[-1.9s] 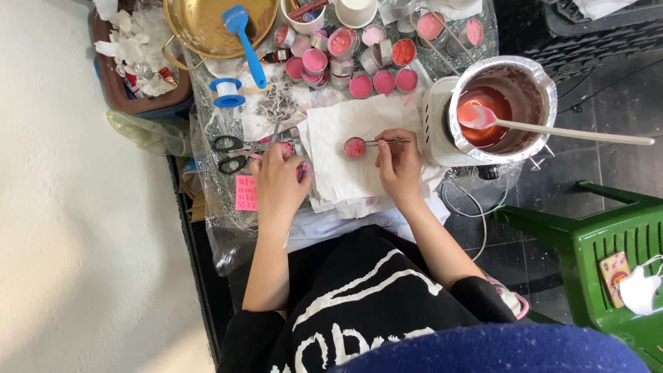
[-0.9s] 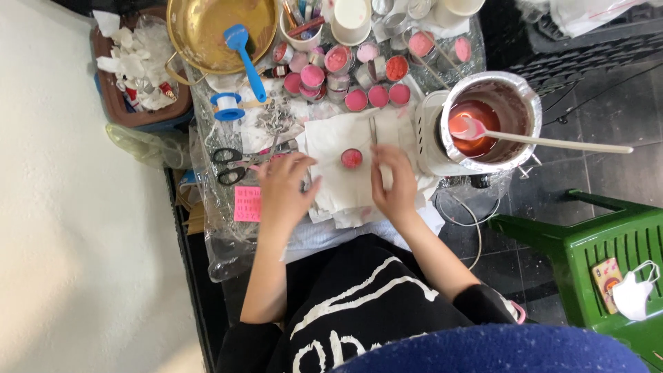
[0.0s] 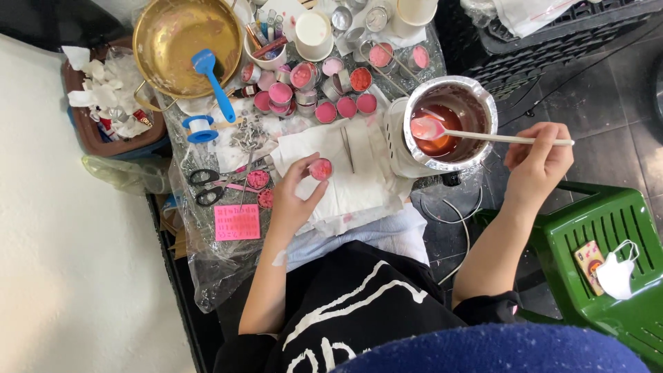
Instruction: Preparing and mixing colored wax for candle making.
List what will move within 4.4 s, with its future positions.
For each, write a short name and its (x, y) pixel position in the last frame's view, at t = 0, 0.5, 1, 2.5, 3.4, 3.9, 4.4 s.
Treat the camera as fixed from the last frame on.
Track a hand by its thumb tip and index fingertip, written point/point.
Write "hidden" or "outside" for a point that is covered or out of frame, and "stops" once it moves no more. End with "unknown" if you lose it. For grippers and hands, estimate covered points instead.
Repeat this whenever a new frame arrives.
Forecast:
long-handled white plastic spoon: (492, 137) (514, 139) (485, 142) (478, 154) (486, 153) (489, 143) (514, 140)
small tin of textured pink wax: (320, 169) (361, 153) (390, 145) (375, 151) (378, 151) (377, 153) (352, 156)
left hand: (327, 182)/(315, 157) (363, 171)/(356, 136) (400, 162)/(383, 133) (384, 170)/(371, 138) (382, 170)/(369, 137) (379, 173)/(371, 140) (350, 171)/(347, 142)
right hand: (554, 123)/(527, 136) (586, 135)/(556, 144) (564, 126)/(529, 142) (561, 145)/(526, 154) (569, 156)/(537, 155) (579, 140)/(541, 150) (597, 145)/(559, 152)

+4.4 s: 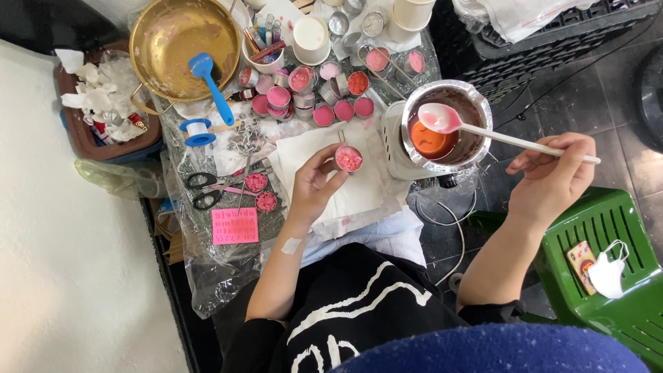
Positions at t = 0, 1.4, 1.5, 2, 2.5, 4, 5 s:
long-handled white plastic spoon: (508, 140) (510, 142) (504, 140) (503, 147) (500, 147) (498, 155) (495, 152)
small tin of textured pink wax: (348, 159) (306, 144) (302, 136) (328, 115) (331, 114) hidden (328, 112)
small tin of smooth pink wax: (377, 59) (377, 59) (377, 59) (377, 59) (377, 59) (383, 62) (343, 55)
left hand: (346, 174)/(343, 145) (316, 155)/(298, 133) (312, 148)/(295, 127) (332, 127)/(320, 105) (345, 128)/(332, 99) (379, 79)/(385, 47) (350, 70)/(339, 37)
right hand: (587, 144)/(551, 151) (568, 169)/(550, 159) (556, 175)/(544, 161) (555, 170)/(540, 160) (557, 169)/(540, 161) (551, 170)/(535, 165) (561, 148)/(535, 153)

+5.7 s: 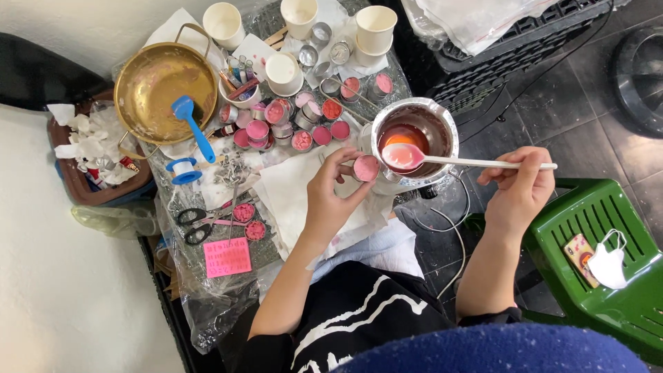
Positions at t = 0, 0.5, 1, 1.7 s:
long-handled white plastic spoon: (469, 162) (457, 176) (450, 178) (491, 158)
small tin of smooth pink wax: (366, 168) (365, 181) (358, 180) (348, 179)
left hand: (372, 182)/(351, 150) (375, 194)/(351, 155) (370, 196)/(344, 158) (360, 194)/(334, 158)
right hand: (541, 154)/(514, 161) (526, 174)/(500, 176) (517, 188)/(498, 178) (563, 159)/(534, 160)

